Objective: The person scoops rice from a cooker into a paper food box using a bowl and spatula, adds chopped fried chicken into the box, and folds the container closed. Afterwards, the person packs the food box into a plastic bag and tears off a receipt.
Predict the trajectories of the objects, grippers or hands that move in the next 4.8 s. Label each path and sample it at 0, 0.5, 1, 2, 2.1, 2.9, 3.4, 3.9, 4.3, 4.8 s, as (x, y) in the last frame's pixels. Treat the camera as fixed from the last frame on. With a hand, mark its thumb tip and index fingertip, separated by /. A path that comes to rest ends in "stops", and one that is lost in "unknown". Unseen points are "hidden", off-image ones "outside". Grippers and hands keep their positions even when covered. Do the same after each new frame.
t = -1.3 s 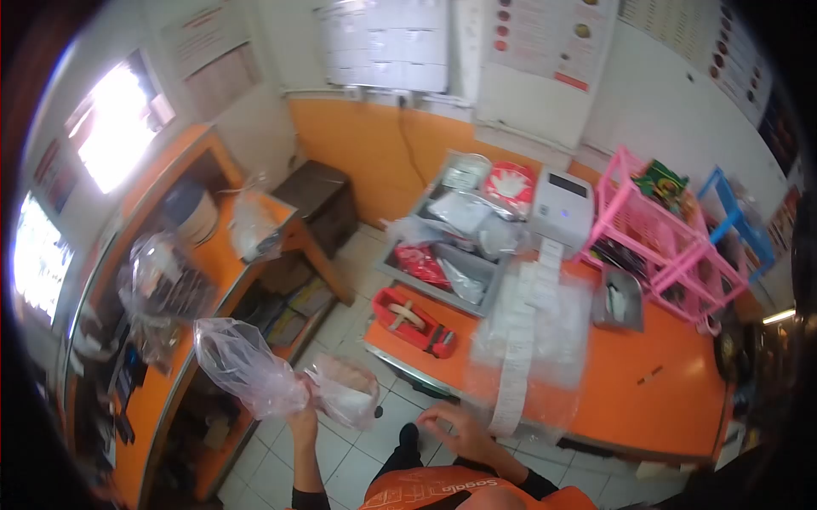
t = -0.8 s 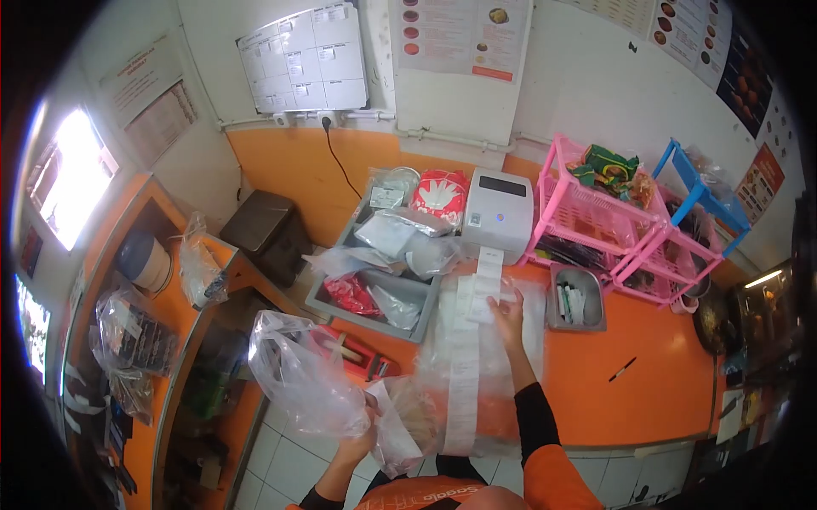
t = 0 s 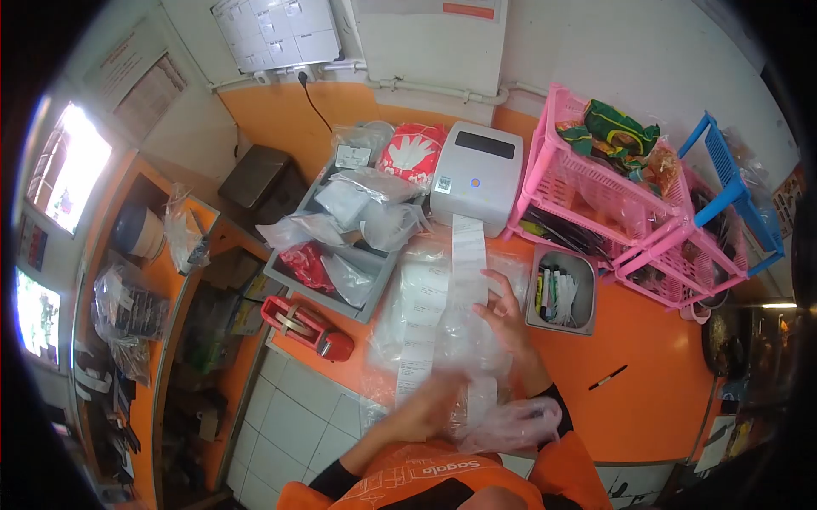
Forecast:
translucent plastic bag with food box: (492, 418) (503, 390) stops
long white receipt strip: (468, 274) (458, 270) (461, 278) (455, 306) (456, 307) (463, 310) (455, 317) stops
left hand: (451, 413)/(463, 379) (452, 317)/(449, 300) (451, 337)/(449, 319) (458, 369)/(457, 350) (460, 374)/(459, 355) (444, 378)/(453, 360) (447, 388)/(446, 369) (430, 391)/(434, 380) (438, 394)/(439, 378) (440, 378)/(442, 358)
right hand: (473, 308)/(483, 273) (492, 234)/(491, 208) (491, 243)/(484, 227) (463, 347)/(466, 342) (464, 351)/(468, 347) (465, 363)/(473, 358) (466, 363)/(471, 352) (450, 387)/(452, 374) (464, 371)/(475, 350) (467, 370)/(472, 350)

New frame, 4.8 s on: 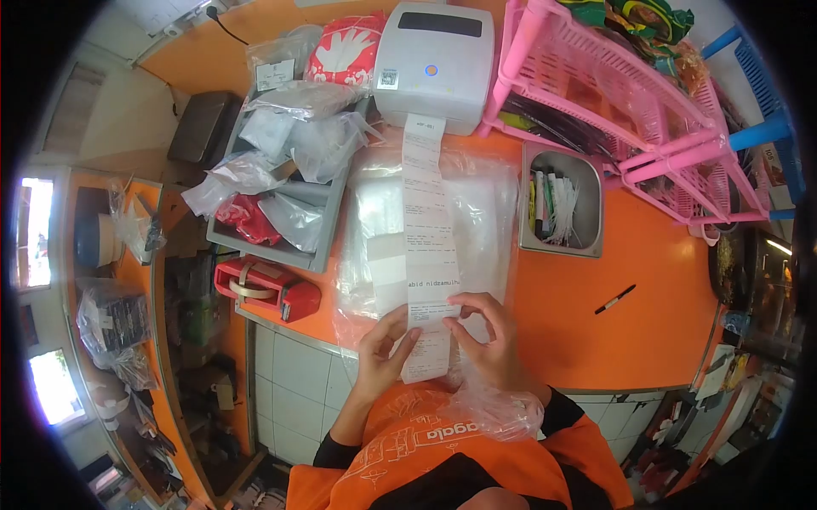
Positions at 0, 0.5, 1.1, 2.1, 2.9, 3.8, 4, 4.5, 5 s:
translucent plastic bag with food box: (489, 402) (489, 402) (489, 402) (489, 402) (476, 410) (114, 415) (72, 337) (89, 281) hidden
long white receipt strip: (430, 251) (432, 246) (432, 252) (425, 245) (407, 229) stops
small white receipt label: hidden hidden (523, 319) hidden (512, 249) (144, 350) hidden hidden hidden
left hand: (417, 335)/(416, 310) (407, 320)/(412, 306) (416, 344)/(419, 305) (420, 319)/(386, 303) (444, 373)/(437, 342) (129, 363)/(124, 347) (77, 316)/(74, 307) (99, 273)/(97, 270) (347, 377)/(354, 363)
right hand: (448, 326)/(452, 301) (433, 317)/(430, 304) (509, 323)/(512, 312) (450, 308)/(443, 292) (520, 264)/(526, 264) (144, 379)/(143, 322) (135, 358)/(143, 327) (196, 377)/(198, 350) outside

